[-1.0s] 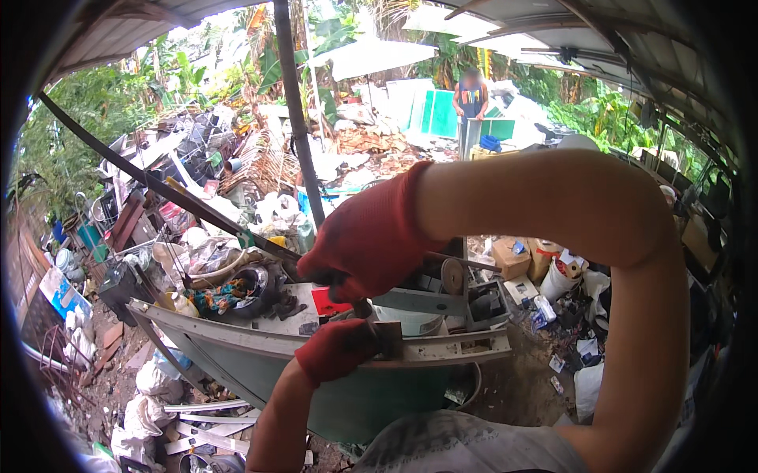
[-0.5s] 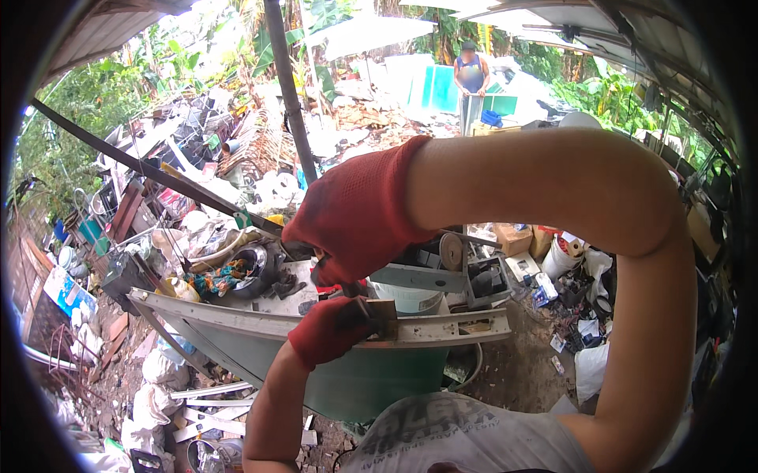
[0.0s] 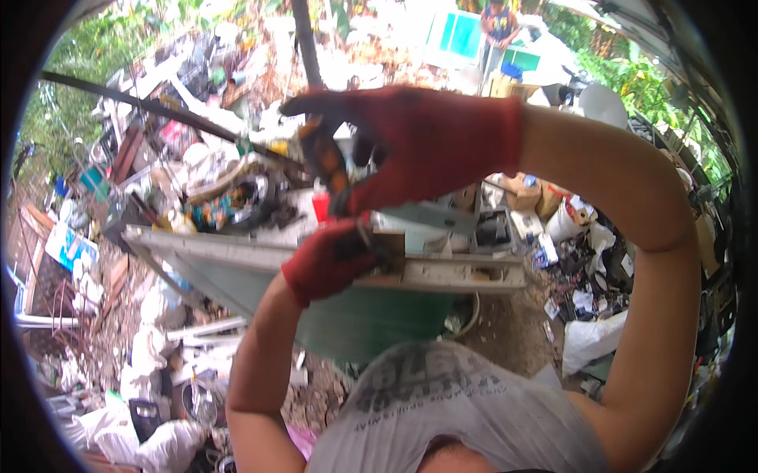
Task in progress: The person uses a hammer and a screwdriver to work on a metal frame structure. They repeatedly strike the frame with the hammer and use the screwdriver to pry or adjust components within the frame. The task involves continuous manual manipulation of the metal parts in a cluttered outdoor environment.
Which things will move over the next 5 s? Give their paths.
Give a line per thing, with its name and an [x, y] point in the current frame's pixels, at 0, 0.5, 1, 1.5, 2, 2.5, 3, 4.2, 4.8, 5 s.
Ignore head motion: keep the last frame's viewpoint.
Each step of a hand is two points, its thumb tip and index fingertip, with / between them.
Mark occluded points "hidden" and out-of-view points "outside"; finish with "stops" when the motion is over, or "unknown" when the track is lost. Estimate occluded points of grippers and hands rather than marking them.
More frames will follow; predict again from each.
black and orange screwdriver: [333, 174] [341, 184] [363, 175] [376, 170] [440, 179] [402, 217] [396, 227] [506, 143] [533, 250] [529, 248]
metal frame with green panels: [332, 307] [342, 301] [355, 295] [354, 292] [357, 291] [354, 293] [348, 295] [363, 295] [374, 287] [361, 304]
brass bracket: [386, 252] [377, 277] [368, 281] [371, 272] [382, 278] [380, 277] [380, 281] [399, 174] stops
left hand: [371, 262]/[372, 241] [363, 269]/[369, 245] [347, 276]/[361, 253] [346, 276]/[360, 250] [351, 285]/[375, 253] [351, 286]/[366, 248] [348, 273]/[362, 258] [341, 250]/[349, 245] [421, 181]/[420, 174] [414, 172]/[411, 161]
right hand: [350, 210]/[301, 139] [370, 239]/[348, 201] [382, 222]/[367, 187] [390, 215]/[365, 167] [449, 231]/[431, 183] [415, 262]/[391, 239] [404, 265]/[387, 250] [496, 158]/[485, 164] [509, 269]/[499, 257] [510, 270]/[500, 258]

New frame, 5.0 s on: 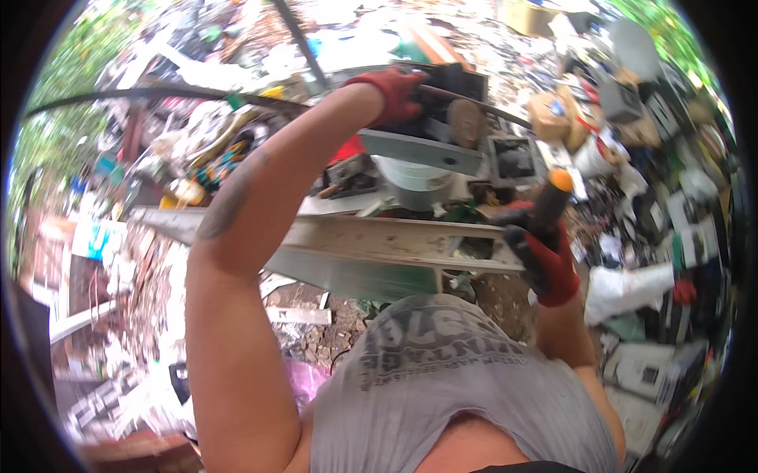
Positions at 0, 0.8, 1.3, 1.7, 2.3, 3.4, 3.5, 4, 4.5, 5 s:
black and orange screwdriver: [547, 210] [624, 164] [668, 271] [340, 125] [337, 142] [153, 178] [153, 181] [155, 182] [171, 159] [128, 188]
metal frame with green panels: [338, 263] [318, 239] [266, 258] [276, 266] [267, 255] [191, 245] [192, 246] [191, 241] [185, 236] [183, 236]
left hand: [417, 102]/[415, 89] [264, 179]/[263, 185] [257, 183]/[264, 178] [252, 185]/[256, 180] [170, 177]/[183, 173] [179, 214]/[188, 201] [180, 214]/[188, 201] [180, 211]/[188, 198] [179, 206]/[191, 191] [179, 199]/[188, 197]
right hand: [520, 235]/[510, 217] [596, 191]/[591, 170] [658, 261]/[677, 227] [331, 142]/[351, 120] [326, 160]/[346, 134] [150, 184]/[165, 182] [151, 185]/[164, 181] [155, 191]/[164, 184] [170, 177]/[177, 164] [108, 166]/[120, 161]

